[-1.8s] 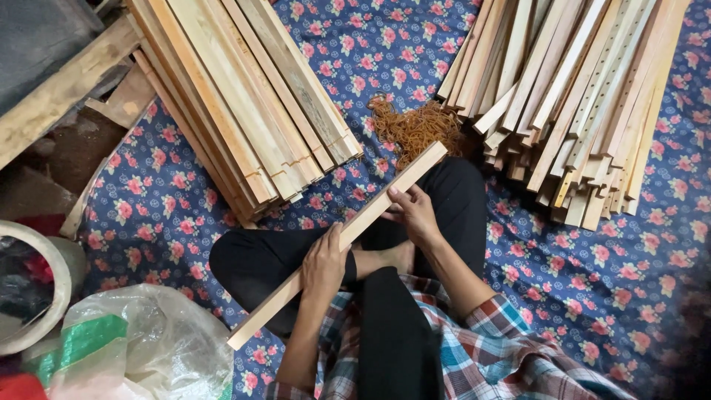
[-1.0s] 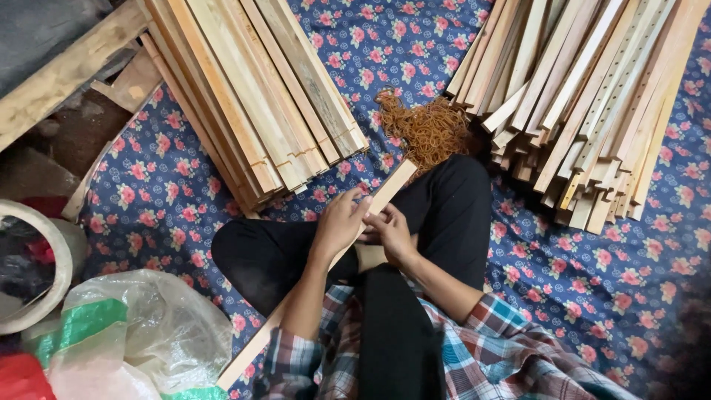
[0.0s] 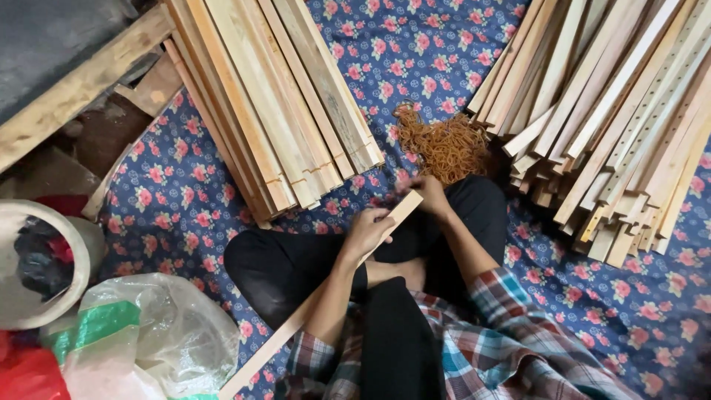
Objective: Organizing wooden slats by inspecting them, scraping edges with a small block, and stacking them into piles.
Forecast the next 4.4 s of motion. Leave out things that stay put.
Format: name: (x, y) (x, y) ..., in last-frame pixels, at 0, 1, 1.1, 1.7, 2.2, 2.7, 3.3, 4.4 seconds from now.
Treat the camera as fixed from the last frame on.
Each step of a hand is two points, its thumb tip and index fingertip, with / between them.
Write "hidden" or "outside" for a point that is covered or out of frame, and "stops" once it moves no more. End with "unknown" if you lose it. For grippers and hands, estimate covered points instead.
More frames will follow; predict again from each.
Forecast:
pair of wooden slats: (317, 298) (325, 296) (325, 294) (326, 295) (312, 304) (315, 312) (225, 250) (358, 121)
rubber band: hidden hidden hidden (434, 207) (401, 237) (409, 232) (409, 262) hidden
left hand: (394, 223)/(392, 215) (411, 238)/(409, 229) (408, 233)/(407, 225) (400, 240)/(404, 226) (376, 221)/(377, 196) (400, 247)/(410, 219) (388, 266)/(383, 244) (341, 83)/(369, 75)
right hand: (400, 193)/(400, 190) (410, 227)/(416, 214) (418, 221)/(421, 217) (433, 203)/(441, 185) (417, 273)/(416, 287) (433, 205)/(423, 194) (416, 283)/(412, 268) (374, 276)/(378, 273)

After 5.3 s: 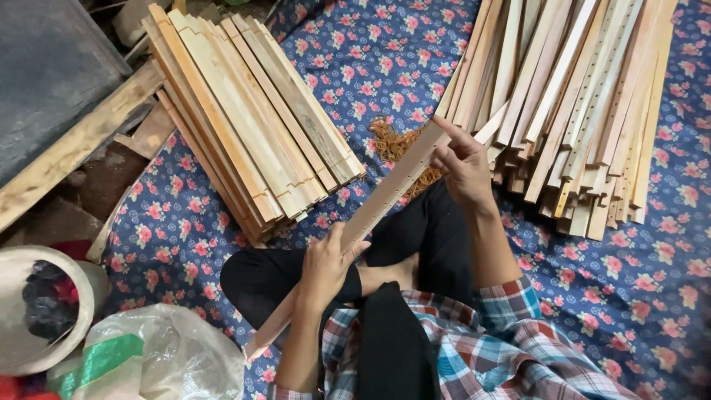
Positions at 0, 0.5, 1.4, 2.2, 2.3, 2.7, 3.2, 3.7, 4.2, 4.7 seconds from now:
pair of wooden slats: (347, 238) (342, 279) (337, 260) (331, 278) (331, 279) (334, 286) (338, 299) (332, 292) (313, 300) (202, 223)
rubber band: (249, 353) (273, 382) hidden hidden hidden hidden hidden hidden (215, 389) hidden
rubber band: hidden hidden hidden hidden (386, 217) (394, 212) (405, 206) (388, 226) (402, 221) (399, 262)
left hand: (367, 244)/(346, 226) (370, 265)/(349, 256) (385, 213)/(378, 216) (371, 206)/(374, 204) (373, 207)/(377, 205) (379, 213)/(382, 207) (395, 233)/(399, 226) (358, 207)/(365, 211) (384, 238)/(386, 237) (377, 252)/(367, 254)
right hand: (435, 146)/(439, 117) (409, 178)/(412, 161) (413, 143)/(415, 141) (389, 201)/(391, 199) (386, 209)/(388, 210) (421, 193)/(418, 197) (399, 216)/(399, 199) (444, 245)/(437, 270) (427, 200)/(425, 181) (400, 276)/(403, 272)

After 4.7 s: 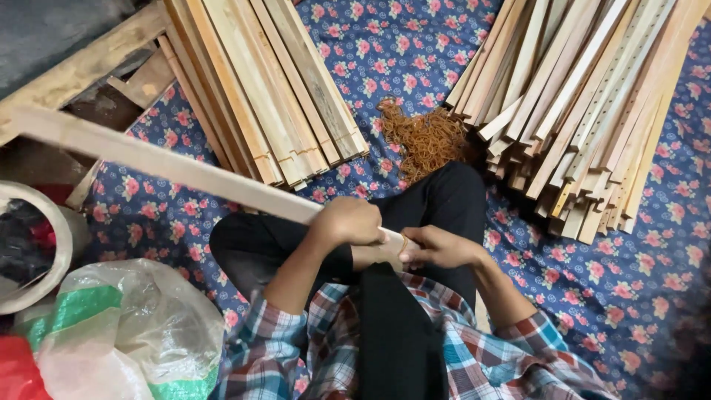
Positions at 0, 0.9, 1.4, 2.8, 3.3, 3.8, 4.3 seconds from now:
pair of wooden slats: (211, 181) (359, 110) (358, 126) (274, 56) (283, 64) (297, 72) (297, 72)
rubber band: (403, 247) (394, 244) (389, 243) hidden hidden (333, 152) (333, 152)
left hand: (383, 234)/(371, 235) (399, 207)/(382, 185) (396, 211)/(382, 189) (323, 136)/(302, 113) (321, 133)/(310, 118) (363, 175)/(395, 176) (415, 155)/(430, 152)
right hand: (403, 260)/(405, 257) (384, 225)/(382, 231) (386, 235)/(382, 245) (324, 153)/(325, 149) (341, 154)/(339, 150) (378, 205)/(377, 178) (478, 150)/(465, 155)

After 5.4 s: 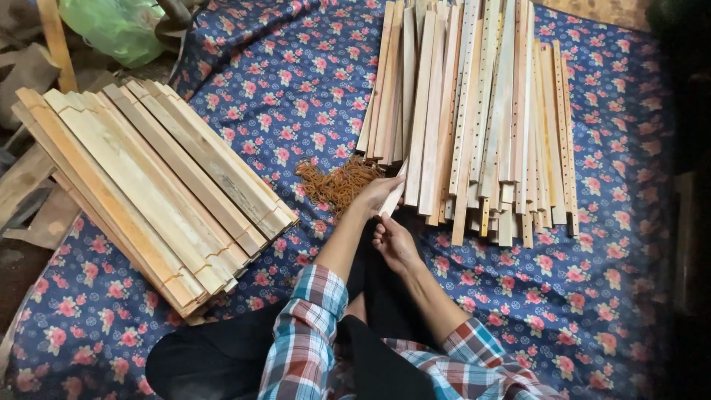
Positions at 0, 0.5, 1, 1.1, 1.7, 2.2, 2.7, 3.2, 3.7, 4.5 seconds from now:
drilled wooden slat: (398, 189) (406, 165) (424, 110) (423, 105) (404, 71) (404, 88) (362, 188) (345, 237) (292, 329) (299, 326)
pale wooden slat: (421, 106) (423, 96) (420, 95) (422, 93) (472, 93) (448, 99) (362, 194) (346, 262) (281, 357) (284, 342)
left hand: (402, 178)/(400, 183) (411, 188)/(397, 186) (390, 170)/(380, 169) (386, 169)/(375, 162) (357, 155)/(357, 145) (372, 177)/(374, 175) (366, 243)/(357, 235) (314, 320)/(310, 299) (321, 314)/(301, 279) (331, 299)/(320, 275)
right hand: (385, 211)/(377, 217) (417, 198)/(406, 207) (425, 188)/(416, 193) (426, 189)/(416, 193) (425, 188)/(424, 187) (409, 211)/(411, 202) (343, 289)/(349, 288) (380, 182)/(376, 182) (328, 251)/(329, 255) (383, 204)/(380, 192)

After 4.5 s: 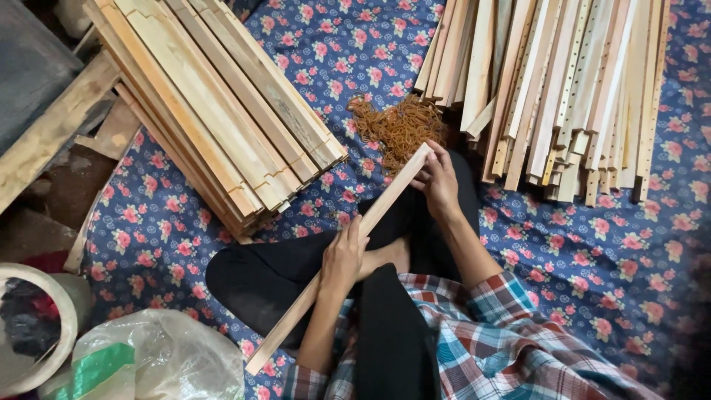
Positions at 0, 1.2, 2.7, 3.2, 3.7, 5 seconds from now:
drilled wooden slat: (339, 258) (335, 272) (312, 280) (321, 284) (319, 292) (309, 295)
pale wooden slat: (341, 259) (336, 274) (313, 281) (323, 285) (320, 293) (312, 298)
rubber band: hidden hidden hidden hidden (397, 198) (402, 220)
left hand: (368, 240)/(359, 216) (407, 203)/(395, 195) (363, 200)/(361, 202) (376, 210)/(379, 211) (378, 220)/(382, 217) (381, 236)/(380, 224)
right hand: (433, 153)/(431, 141) (428, 166)/(430, 156) (363, 177)/(365, 175) (412, 192)/(406, 196) (399, 198)/(390, 183) (412, 210)/(402, 192)

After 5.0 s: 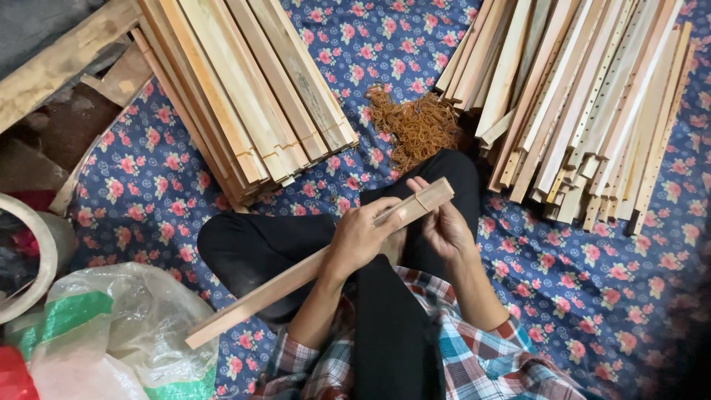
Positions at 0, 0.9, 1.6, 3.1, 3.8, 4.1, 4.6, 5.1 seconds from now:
drilled wooden slat: (319, 262) (261, 114) (347, 133) (349, 201) (337, 214) (332, 215) (330, 225) (329, 236)
pale wooden slat: (321, 266) (261, 116) (349, 132) (349, 203) (337, 215) (332, 216) (330, 226) (329, 237)
rubber band: (422, 203) (396, 226) (371, 256) (248, 292) (246, 297) (241, 299) (234, 308) (230, 313)
left hand: (403, 213)/(402, 202) (405, 137)/(402, 105) (323, 100)/(359, 108) (372, 198)/(358, 180) (399, 159)/(398, 165) (394, 156)/(393, 164) (394, 163)/(397, 170) (400, 189)/(403, 188)
right hand: (432, 196)/(422, 178) (398, 234)/(386, 225) (364, 247)/(357, 237) (444, 118)/(466, 92) (402, 143)/(405, 142) (420, 146)/(423, 146) (431, 154)/(430, 164) (443, 145)/(439, 130)

